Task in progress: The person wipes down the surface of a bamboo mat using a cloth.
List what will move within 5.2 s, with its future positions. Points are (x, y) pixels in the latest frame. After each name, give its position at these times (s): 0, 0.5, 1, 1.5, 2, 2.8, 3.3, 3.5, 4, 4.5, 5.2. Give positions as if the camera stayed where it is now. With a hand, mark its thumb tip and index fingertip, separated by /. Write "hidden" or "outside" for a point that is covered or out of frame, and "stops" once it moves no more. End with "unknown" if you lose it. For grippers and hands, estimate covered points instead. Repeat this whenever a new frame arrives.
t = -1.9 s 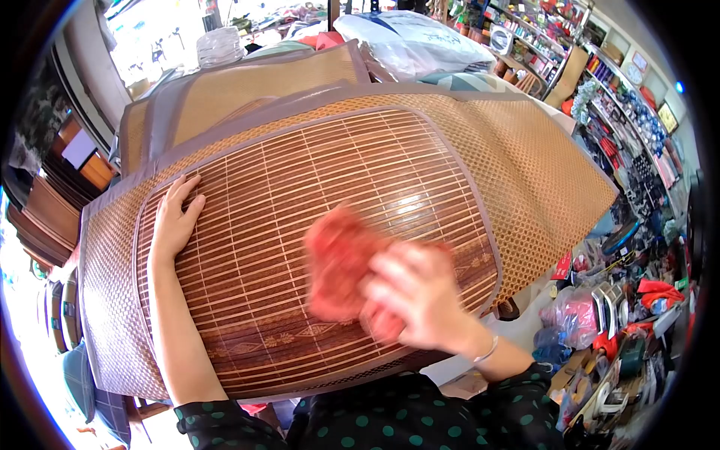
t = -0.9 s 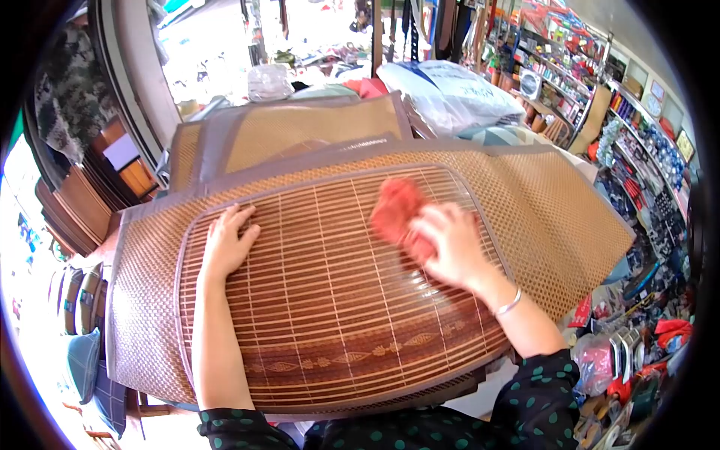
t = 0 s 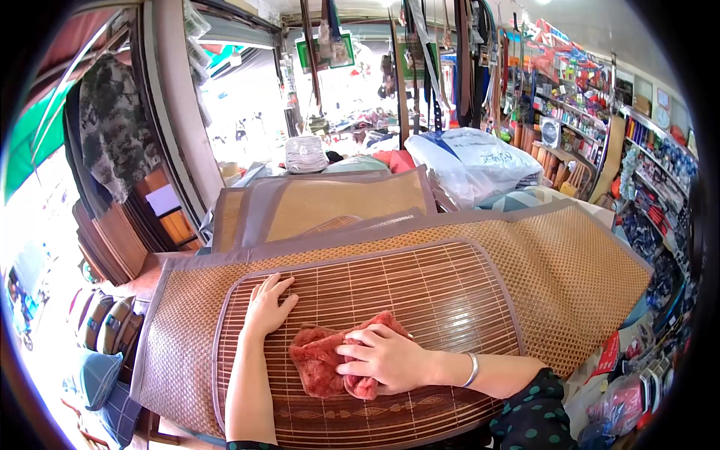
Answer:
red fluffy cloth: (338, 355) (376, 293) (403, 255) (336, 325) (320, 367) (324, 364) (378, 317) (375, 313) (284, 311) (299, 321) (258, 350)
left hand: (295, 297)/(290, 279) (295, 297)/(289, 278) (296, 298)/(289, 279) (296, 299)/(290, 279) (296, 299)/(290, 279) (296, 300)/(290, 280) (347, 305)/(345, 271) (406, 356)/(427, 322) (299, 332)/(305, 309) (324, 348)/(324, 310) (288, 374)/(288, 345)
right hand: (359, 385)/(346, 371) (389, 320)/(382, 305) (409, 271)/(407, 258) (359, 344)/(351, 336) (345, 392)/(333, 383) (352, 386)/(330, 374) (386, 289)/(376, 261) (412, 271)/(411, 253) (411, 272)/(411, 255) (421, 266)/(422, 247) (444, 258)/(447, 242)

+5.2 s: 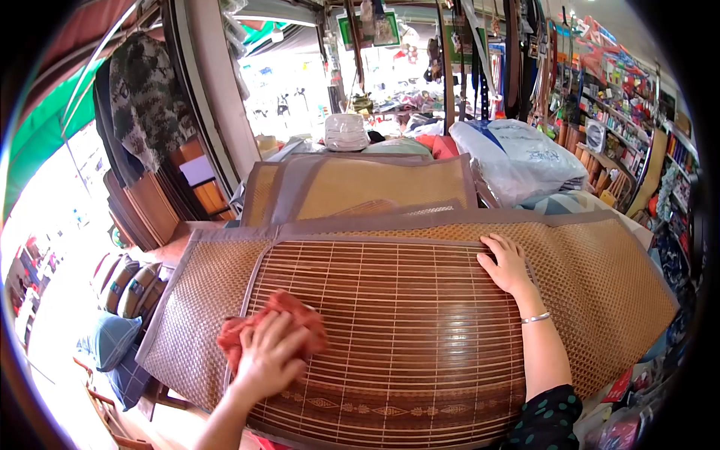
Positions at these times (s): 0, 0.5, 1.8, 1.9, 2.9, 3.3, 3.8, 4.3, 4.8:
red fluffy cloth: (272, 333) (288, 372) (276, 316) (283, 321) (357, 352) (308, 294) (307, 266) (380, 302) (291, 272)
left hand: (299, 361)/(303, 331) (315, 413)/(327, 387) (312, 344)/(315, 309) (320, 352)/(326, 319) (399, 391)/(424, 345) (356, 312)/(351, 264) (349, 273)/(337, 236) (425, 330)/(439, 287) (340, 273)/(322, 238)

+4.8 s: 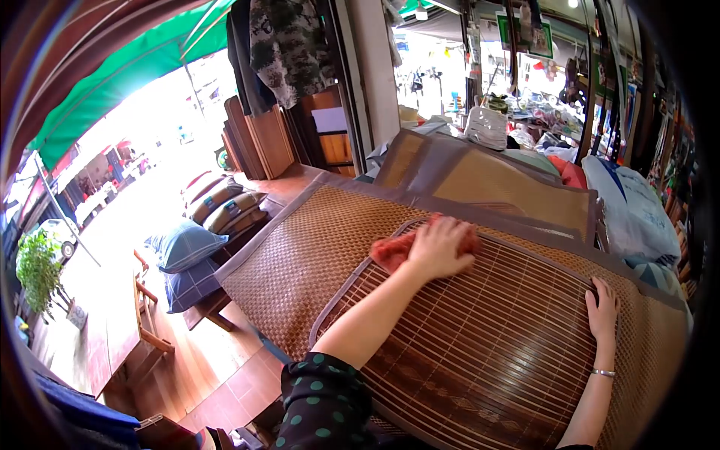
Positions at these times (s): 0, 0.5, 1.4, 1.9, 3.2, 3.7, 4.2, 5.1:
red fluffy cloth: (423, 243) (420, 238) (416, 238) (501, 300) (486, 286) (438, 245) (506, 321) (482, 275)
left hand: (469, 260)/(463, 222) (464, 256)/(464, 222) (456, 250)/(449, 213) (517, 348)/(552, 313) (509, 332)/(538, 294) (475, 269)/(476, 228) (512, 376)/(558, 345) (502, 302)/(520, 264)

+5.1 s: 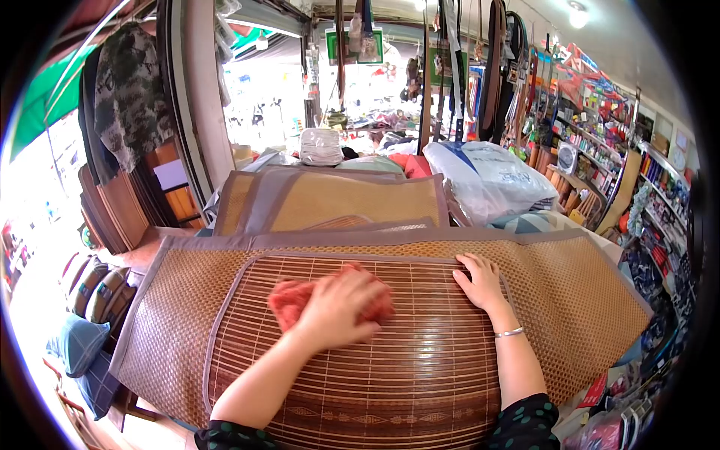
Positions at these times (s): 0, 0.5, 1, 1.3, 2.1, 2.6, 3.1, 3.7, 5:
red fluffy cloth: (328, 299) (361, 327) (278, 281) (379, 342) (379, 340) (338, 308) (287, 282) (324, 295) (369, 333)
left hand: (360, 317)/(365, 276) (412, 378)/(436, 337) (334, 301)/(326, 262) (412, 398)/(448, 358) (409, 385)/(439, 344) (377, 347)/(395, 302) (330, 296)/(321, 255) (364, 325)/(372, 281) (405, 380)/(428, 336)

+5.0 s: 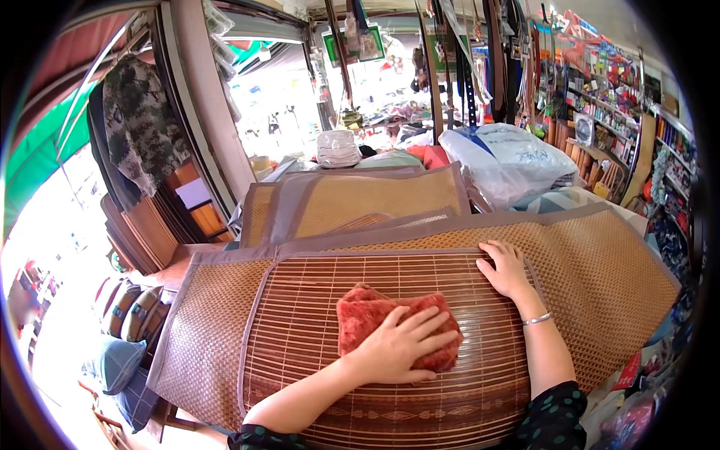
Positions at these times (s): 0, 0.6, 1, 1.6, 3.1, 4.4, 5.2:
red fluffy cloth: (394, 328) (307, 285) (393, 320) (404, 362) (331, 389) (413, 317) (426, 329)
brown slatted bamboo mat: (387, 344) (387, 344) (387, 344) (387, 344) (399, 346) (404, 324) (395, 327)
left hand: (431, 373)/(453, 328) (352, 295)/(339, 260) (426, 361)/(445, 316) (429, 416)/(463, 375) (370, 434)/(385, 397) (456, 361)/(477, 320) (462, 379)/(488, 338)

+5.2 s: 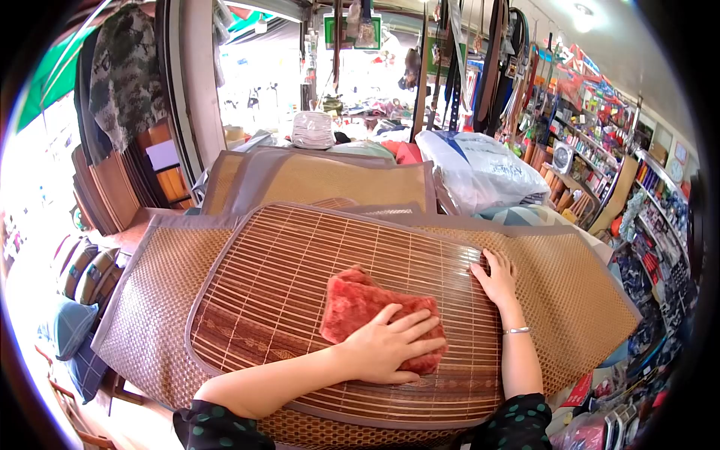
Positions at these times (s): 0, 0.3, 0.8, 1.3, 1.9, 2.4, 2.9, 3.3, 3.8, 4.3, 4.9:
red fluffy cloth: (380, 318) (312, 259) (389, 324) (341, 284) (302, 261) (345, 279) (375, 315) (307, 266) (376, 326) (313, 280) (296, 267)
left hand: (414, 374)/(443, 334) (360, 280)/(361, 242) (415, 386)/(449, 352) (387, 325)/(405, 285) (352, 283)/(352, 243) (389, 318)/(404, 280) (407, 376)/(439, 340) (351, 278)/(355, 252) (410, 369)/(438, 345) (366, 302)/(372, 271) (340, 273)/(341, 243)

